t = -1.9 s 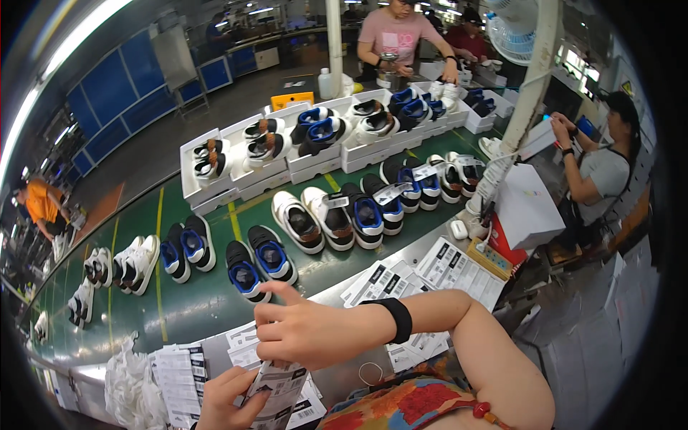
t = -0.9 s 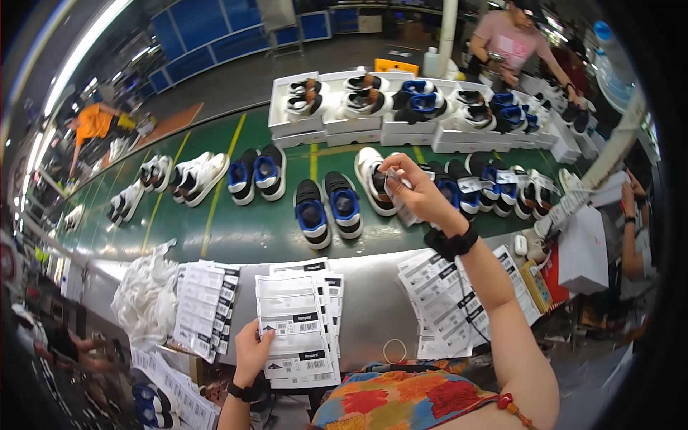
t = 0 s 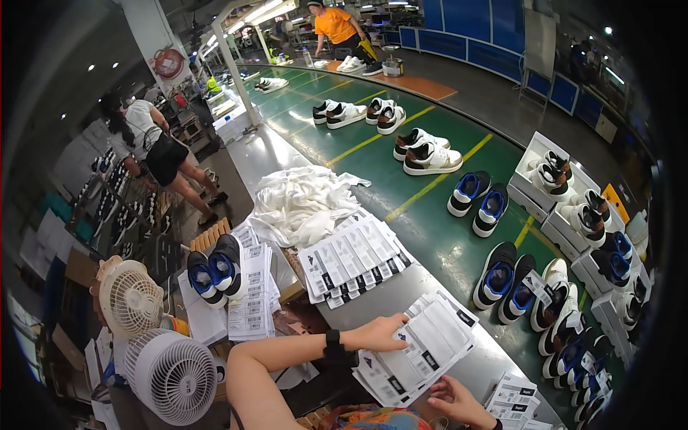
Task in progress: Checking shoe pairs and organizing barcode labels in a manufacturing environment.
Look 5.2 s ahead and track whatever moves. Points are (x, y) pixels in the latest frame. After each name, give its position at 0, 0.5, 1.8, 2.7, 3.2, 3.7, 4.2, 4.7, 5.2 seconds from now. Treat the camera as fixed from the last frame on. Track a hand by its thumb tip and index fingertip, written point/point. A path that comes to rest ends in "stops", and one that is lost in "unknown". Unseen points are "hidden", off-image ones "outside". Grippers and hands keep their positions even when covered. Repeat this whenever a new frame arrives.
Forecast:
black and blue sneaker (left foot): (468, 193) (468, 193) (483, 383) (498, 381) (497, 383) (524, 285) (469, 210) (454, 226) (454, 226)
black and blue sneaker (right foot): (490, 211) (490, 211) (506, 406) (513, 408) (517, 402) (597, 373) (514, 253) (479, 249) (479, 249)
left hand: (407, 344)/(407, 322) (457, 268)/(470, 227) outside/(462, 419) (526, 357)/(526, 350) (526, 363)/(524, 356) (510, 329)/(550, 260) (467, 215)/(455, 192) (389, 284)/(410, 273) (325, 255)/(314, 240)
right hand: (428, 401)/(438, 379) (465, 400)/(469, 381) (476, 425)/(513, 403) (544, 367)/(538, 370) (540, 373)/(536, 377) unknown

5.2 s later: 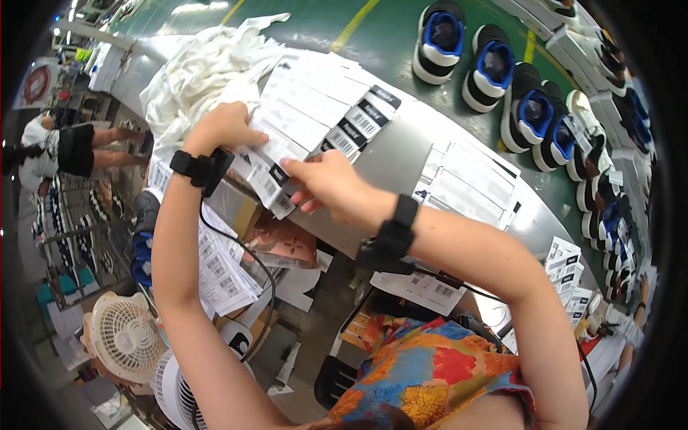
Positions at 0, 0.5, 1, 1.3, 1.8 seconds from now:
barcode sticker: hidden (391, 219) (456, 202) (507, 41) (498, 64)
stack of barcode label sheets: (314, 118) (375, 85) (362, 69) (311, 117) (298, 118)
left hand: (263, 140)/(240, 127) (329, 54)/(330, 36) (320, 34)/(318, 18) (258, 62)/(260, 59) (325, 158)/(304, 134)
right hand: (283, 163)/(293, 178) (457, 208)/(459, 181) (484, 234)/(502, 209) (517, 49)/(527, 58) (507, 77)/(544, 48)

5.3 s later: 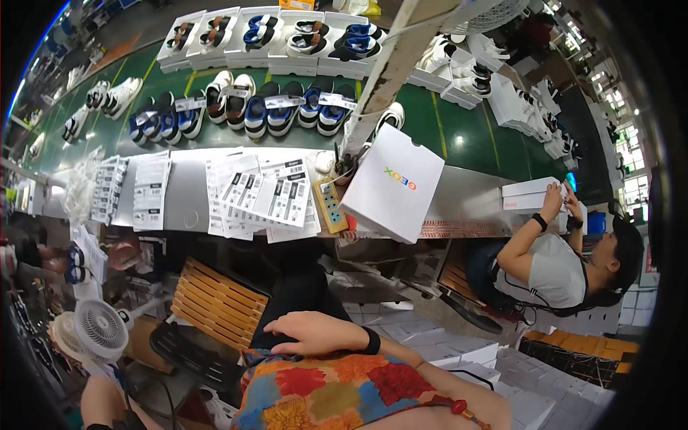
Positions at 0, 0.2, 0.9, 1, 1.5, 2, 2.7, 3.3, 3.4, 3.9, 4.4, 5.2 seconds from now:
pile of barcode label sheets: (258, 196) (258, 196) (258, 196) (258, 196) (258, 196) (265, 192) (225, 179) (287, 180) (287, 180) (288, 181) (302, 189) (250, 129)
rubber band: (191, 219) (191, 219) (191, 219) (191, 219) (191, 219) (191, 219) (197, 214) (201, 210) (214, 192) (300, 168) (310, 199) (275, 129)
wooden slat chair with black backrest: (213, 320) (213, 320) (205, 318) (204, 313) (195, 289) stops
right hand: (283, 343)/(277, 323) (294, 311)/(296, 296) (272, 312)/(278, 304) (278, 287)/(282, 281) (295, 201)/(304, 176) (311, 208)/(323, 206) (279, 197)/(295, 180) (305, 191)/(316, 172) (275, 198)/(284, 181) (302, 171)/(293, 176) (300, 197)/(329, 187) (265, 156)/(268, 145)

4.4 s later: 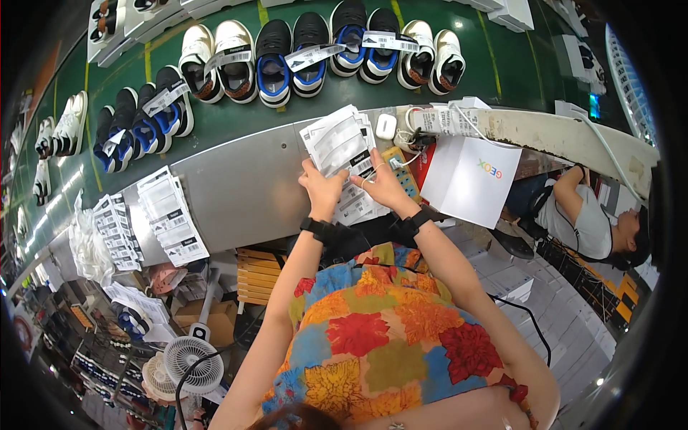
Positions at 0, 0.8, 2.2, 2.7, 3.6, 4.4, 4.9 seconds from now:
pile of barcode label sheets: (345, 161) (316, 213) (318, 161) stops
rubber band: (364, 182) (355, 198) hidden hidden hidden hidden hidden
knotted rubber band: hidden hidden hidden hidden (447, 148) (166, 228) (197, 184)
left hand: (343, 172)/(306, 159) (309, 257)/(326, 239) (268, 279)/(243, 281) (200, 220)/(178, 202) (243, 190)/(241, 162) (168, 223)/(174, 222) (149, 223)/(151, 218)
right hand: (350, 179)/(375, 150) (342, 221)/(342, 207) (299, 175)/(291, 151) (358, 159)/(365, 155) (454, 149)/(454, 150) (153, 224)/(136, 217) (185, 157)/(191, 178)

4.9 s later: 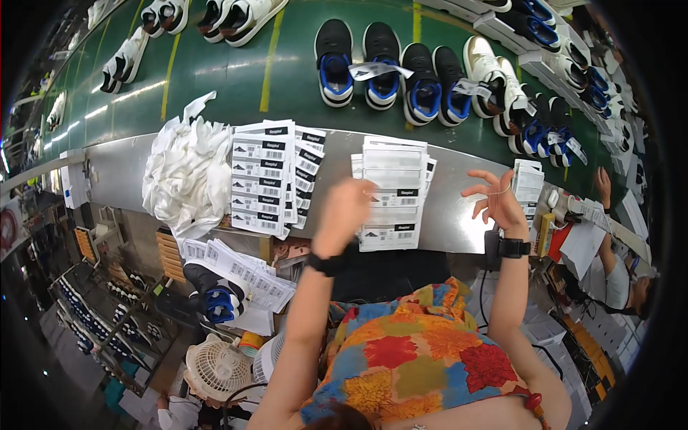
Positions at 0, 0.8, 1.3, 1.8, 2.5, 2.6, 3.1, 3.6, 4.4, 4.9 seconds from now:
barcode label sheet: (393, 193) (393, 193) (381, 193) (386, 194) (354, 178) (352, 231) (416, 336) (330, 185) (520, 328) hidden
stack of barcode label sheets: (272, 177) (279, 175) (307, 186) (314, 188) (348, 195) (347, 244) (404, 356) (328, 203) (518, 331) hidden
knotted rubber band: (499, 191) (319, 187) (433, 203) (432, 197) (431, 182) (400, 197) (373, 291) hidden hidden hidden
left hand: (369, 192)/(368, 185) (276, 182)/(262, 172) (301, 188)/(287, 173) (302, 183)/(303, 174) (299, 222)/(260, 187) (344, 276)/(374, 286) (294, 367)/(256, 361) (299, 202)/(282, 179) (576, 293)/(583, 285) (545, 354)/(543, 353)
right hand: (515, 168)/(467, 176) (296, 182)/(298, 170) (393, 192)/(422, 184) (401, 185)/(400, 168) (379, 201)/(382, 175) (372, 228)/(372, 216) (420, 306)/(416, 295) (368, 193)/(388, 166) (516, 331)/(520, 298) (524, 347)/(529, 329)

